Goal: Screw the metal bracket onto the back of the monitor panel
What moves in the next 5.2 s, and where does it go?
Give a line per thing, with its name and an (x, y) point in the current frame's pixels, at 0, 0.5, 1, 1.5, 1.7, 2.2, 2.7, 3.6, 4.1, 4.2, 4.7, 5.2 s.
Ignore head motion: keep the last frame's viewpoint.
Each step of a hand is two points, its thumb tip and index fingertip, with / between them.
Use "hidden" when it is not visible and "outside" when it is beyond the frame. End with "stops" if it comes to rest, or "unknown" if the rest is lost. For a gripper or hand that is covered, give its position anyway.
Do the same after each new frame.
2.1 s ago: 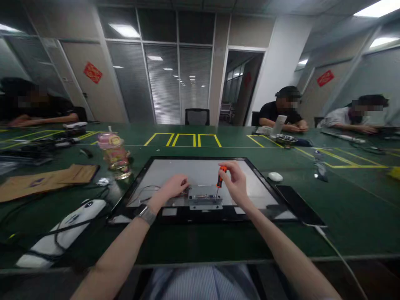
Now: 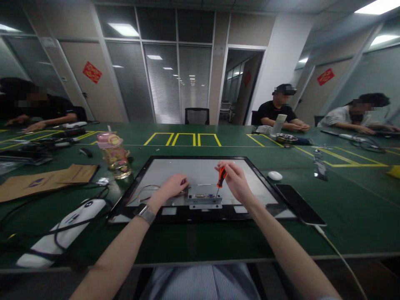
right hand: (225, 165)/(221, 168) (222, 168)/(218, 168) (223, 169)/(221, 171) (221, 170)/(217, 171) (223, 167)/(215, 163) (219, 171)/(215, 165) (219, 171)/(216, 165) (225, 166)/(219, 163) stops

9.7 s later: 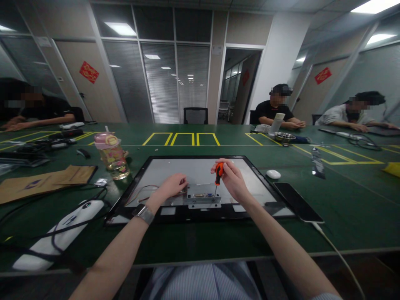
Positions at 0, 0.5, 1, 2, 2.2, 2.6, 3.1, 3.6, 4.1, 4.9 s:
right hand: (224, 164)/(217, 163) (224, 165)/(219, 164) (221, 167)/(216, 164) (224, 170)/(215, 163) (219, 170)/(217, 165) (218, 171)/(217, 166) (217, 170)/(219, 168) (218, 171)/(217, 169) (220, 169)/(218, 167) (220, 168)/(219, 165)

